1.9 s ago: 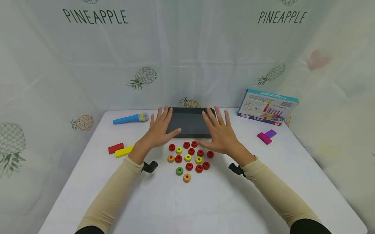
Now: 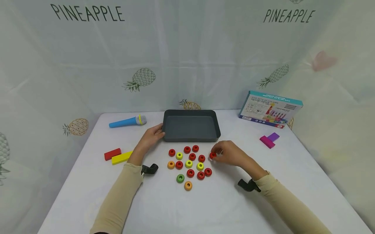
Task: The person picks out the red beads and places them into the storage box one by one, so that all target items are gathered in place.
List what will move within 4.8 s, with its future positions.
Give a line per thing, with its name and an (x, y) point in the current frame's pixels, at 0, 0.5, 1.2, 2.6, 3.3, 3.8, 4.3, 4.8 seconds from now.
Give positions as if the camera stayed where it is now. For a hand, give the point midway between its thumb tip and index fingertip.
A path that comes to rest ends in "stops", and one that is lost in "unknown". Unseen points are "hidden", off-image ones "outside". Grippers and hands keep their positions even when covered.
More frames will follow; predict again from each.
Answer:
red bead: (213, 155) (211, 144) (204, 128) (200, 129) stops
right hand: (213, 159) (211, 147) (205, 130) (202, 130) (201, 132) (201, 142) (201, 153) (201, 159)

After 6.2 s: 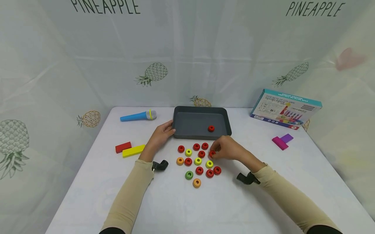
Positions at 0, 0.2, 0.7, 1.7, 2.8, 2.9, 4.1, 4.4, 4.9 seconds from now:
red bead: (212, 154) (212, 150) (211, 138) (210, 125) stops
right hand: (212, 157) (213, 154) (212, 141) (211, 126) (211, 121) (211, 121) (212, 122) stops

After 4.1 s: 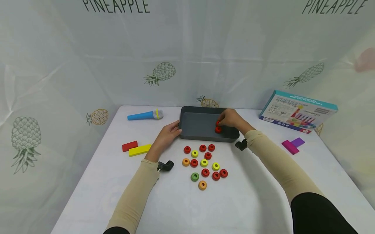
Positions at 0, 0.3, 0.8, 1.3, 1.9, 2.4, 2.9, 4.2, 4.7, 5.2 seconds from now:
right hand: (220, 123) (221, 122) (222, 122) (218, 129) (214, 139) (210, 150) (208, 156) stops

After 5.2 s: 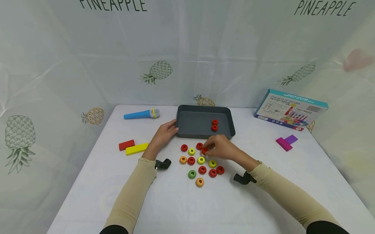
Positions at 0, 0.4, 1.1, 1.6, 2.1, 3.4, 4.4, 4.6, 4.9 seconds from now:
red bead: (205, 150) (206, 149) (206, 145) (206, 142) (207, 137) (205, 128) stops
right hand: (205, 153) (206, 152) (206, 148) (206, 145) (207, 140) (206, 129) stops

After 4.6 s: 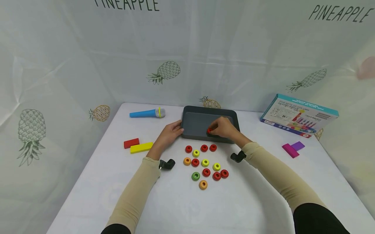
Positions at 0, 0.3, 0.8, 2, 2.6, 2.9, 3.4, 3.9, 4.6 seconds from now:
right hand: (211, 131) (211, 132) (211, 132) (214, 131) (215, 135) (215, 138) (214, 143) (215, 147) (213, 149)

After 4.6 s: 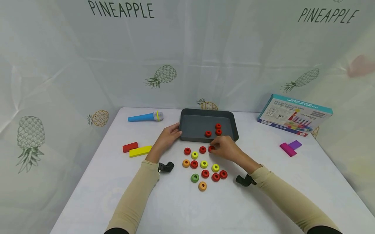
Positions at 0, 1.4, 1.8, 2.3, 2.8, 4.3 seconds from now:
red bead: (211, 149) (211, 148) (210, 147) (210, 143) (211, 139) (210, 130)
right hand: (211, 150) (211, 151) (211, 149) (211, 145) (211, 141) (211, 131)

